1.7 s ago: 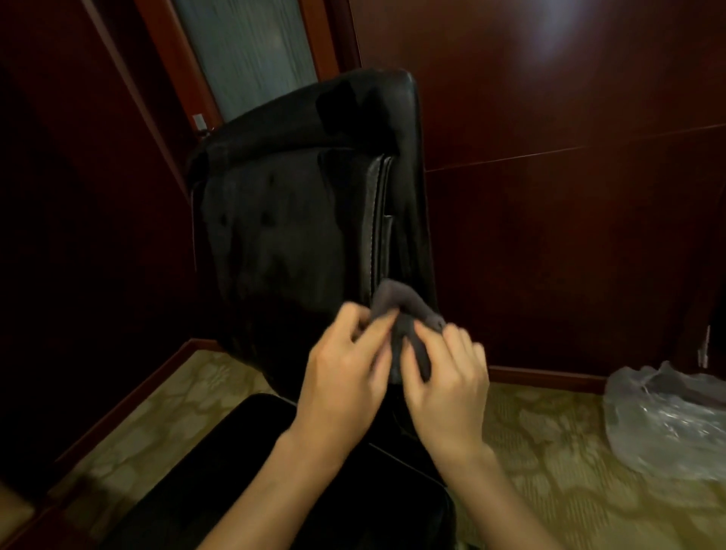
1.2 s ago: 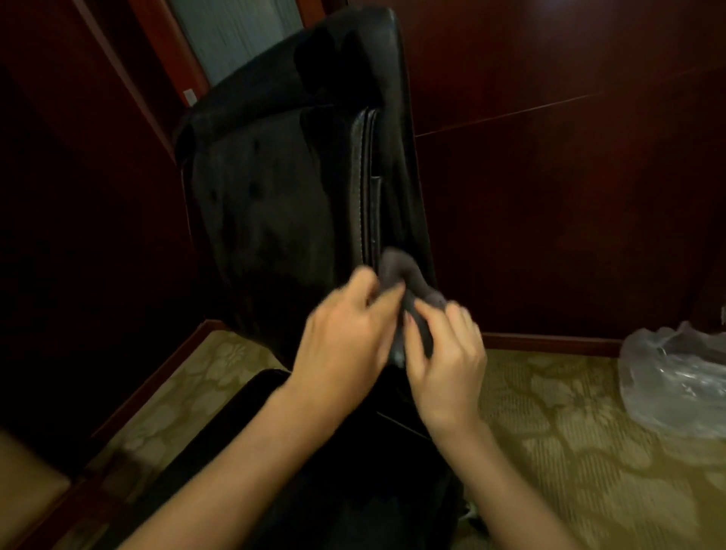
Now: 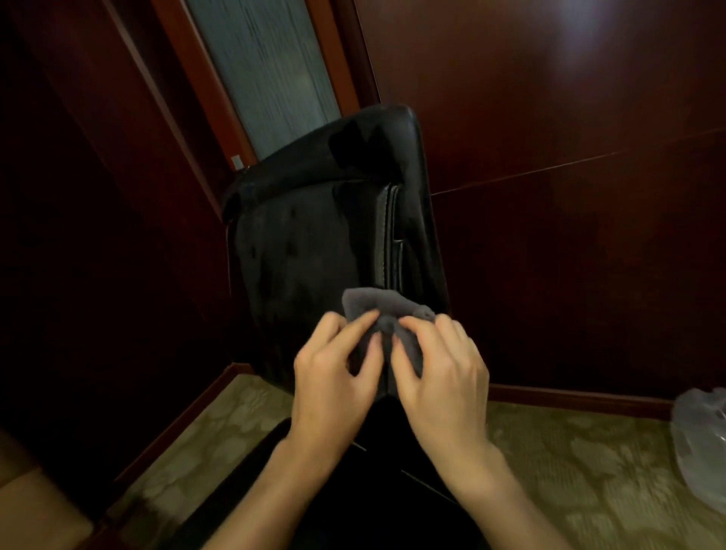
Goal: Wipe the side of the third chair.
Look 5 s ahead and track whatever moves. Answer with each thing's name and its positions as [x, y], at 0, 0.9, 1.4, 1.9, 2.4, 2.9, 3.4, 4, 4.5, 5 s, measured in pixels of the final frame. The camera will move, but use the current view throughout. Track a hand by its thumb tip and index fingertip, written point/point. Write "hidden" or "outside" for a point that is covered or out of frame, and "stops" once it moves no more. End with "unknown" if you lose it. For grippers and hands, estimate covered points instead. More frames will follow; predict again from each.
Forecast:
dark gray rag: [386, 320] [393, 343] [425, 454] [415, 394] [460, 484] [454, 465] [409, 396] [441, 444] [395, 340] [457, 438]
left hand: [378, 332]/[377, 307] [381, 355]/[380, 334] [410, 464]/[415, 445] [398, 407]/[396, 387] [452, 501]/[458, 483] [446, 483]/[450, 466] [395, 399]/[400, 384] [430, 454]/[434, 436] [373, 342]/[378, 326] [449, 455]/[456, 440]
right hand: [397, 332]/[403, 320] [401, 357]/[405, 348] [436, 468]/[437, 454] [429, 408]/[428, 393] [474, 491]/[473, 477] [458, 472]/[459, 463] [416, 410]/[415, 402] [448, 451]/[445, 442] [409, 352]/[408, 343] [463, 453]/[462, 443]

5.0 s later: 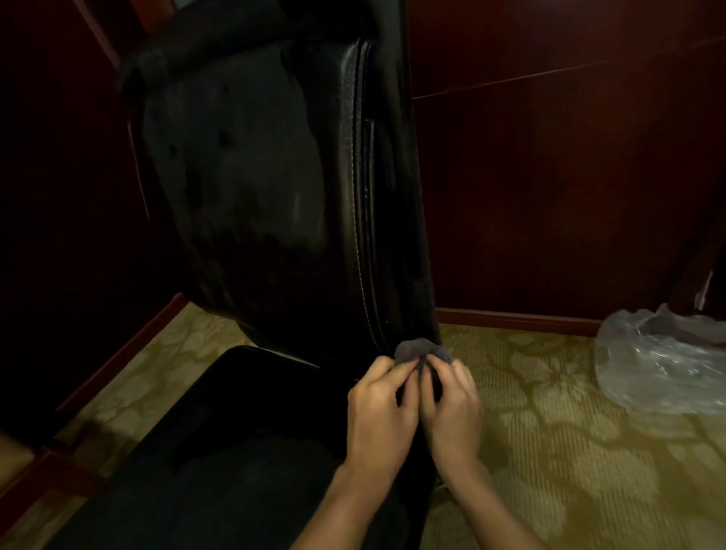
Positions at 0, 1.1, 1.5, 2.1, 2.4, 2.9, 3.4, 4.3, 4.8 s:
dark gray rag: [422, 356] [413, 393] [411, 368] [406, 380] [413, 381] [408, 385] [396, 381] [391, 303] [381, 193]
left hand: [414, 372]/[422, 358] [400, 400]/[398, 390] [399, 377]/[396, 370] [400, 396]/[399, 391] [401, 389]/[402, 384] [396, 395]/[397, 387] [379, 379]/[382, 368] [380, 321]/[381, 305] [377, 204]/[379, 181]
right hand: [427, 370]/[425, 360] [427, 407]/[428, 396] [426, 363]/[425, 352] [416, 385]/[416, 371] [423, 378]/[423, 365] [421, 382]/[422, 368] [408, 373]/[409, 363] [392, 319]/[394, 308] [386, 219]/[387, 190]

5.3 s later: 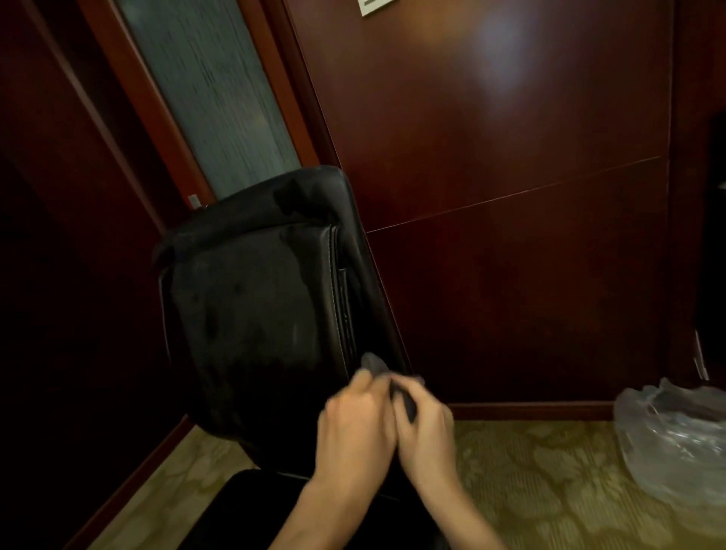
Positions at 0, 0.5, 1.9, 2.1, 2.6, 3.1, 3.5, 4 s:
dark gray rag: [388, 376] [389, 387] [337, 350] [352, 394] [330, 359] [306, 294] [304, 317] [228, 283]
left hand: [395, 388]/[401, 376] [405, 395]/[402, 392] [323, 359]/[321, 336] [342, 405]/[336, 384] [301, 354]/[266, 320] [291, 310]/[283, 285] [285, 325]/[284, 308] [221, 292]/[212, 276]
right hand: [396, 390]/[387, 375] [398, 408]/[394, 387] [343, 352]/[354, 332] [357, 406]/[364, 383] [324, 352]/[343, 333] [308, 288]/[317, 259] [334, 325]/[329, 305] [240, 277]/[237, 274]

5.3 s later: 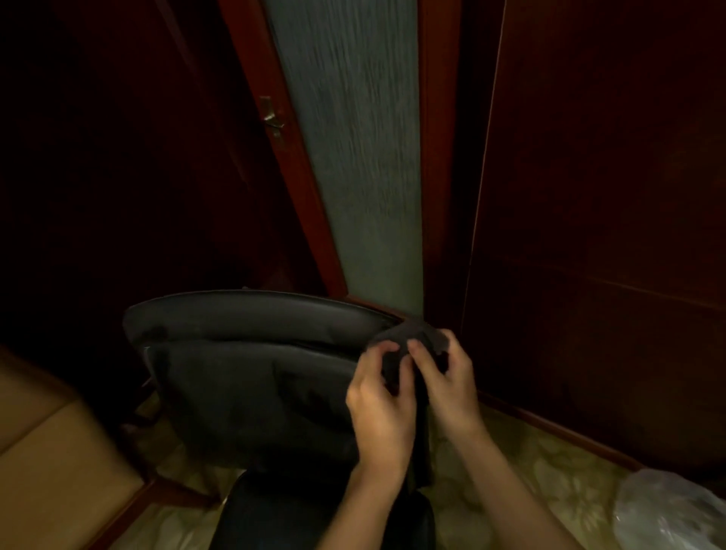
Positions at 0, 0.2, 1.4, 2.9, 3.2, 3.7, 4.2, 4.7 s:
dark gray rag: [407, 347] [401, 363] [422, 415] outside outside outside outside outside
left hand: [405, 360]/[401, 348] [396, 365]/[395, 358] [420, 435]/[414, 422] outside outside [414, 545]/[418, 530] outside outside
right hand: [410, 345]/[413, 336] [411, 359]/[414, 354] [434, 415]/[432, 394] outside outside outside/[436, 536] outside outside

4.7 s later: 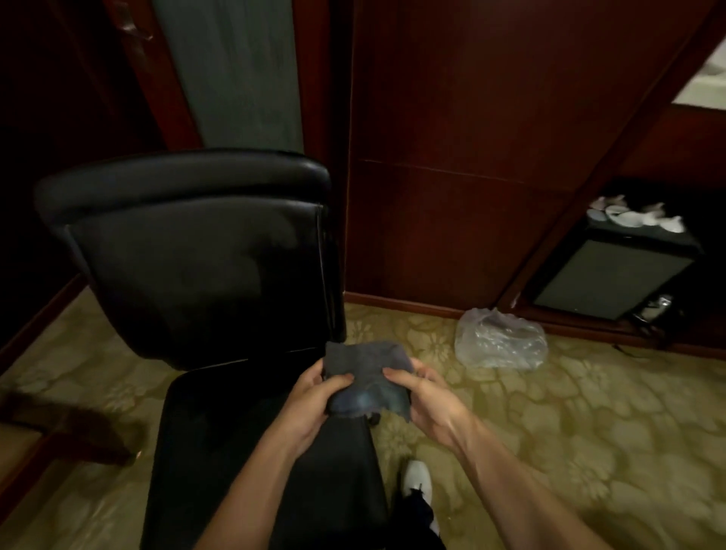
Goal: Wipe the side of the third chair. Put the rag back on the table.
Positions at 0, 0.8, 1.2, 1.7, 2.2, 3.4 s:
dark gray rag: [368, 378] [520, 441] outside outside outside outside
left hand: [353, 373]/[354, 355] [508, 419]/[509, 402] [698, 521]/outside outside outside outside
right hand: [381, 372]/[376, 367] [536, 443]/[521, 427] outside outside outside outside

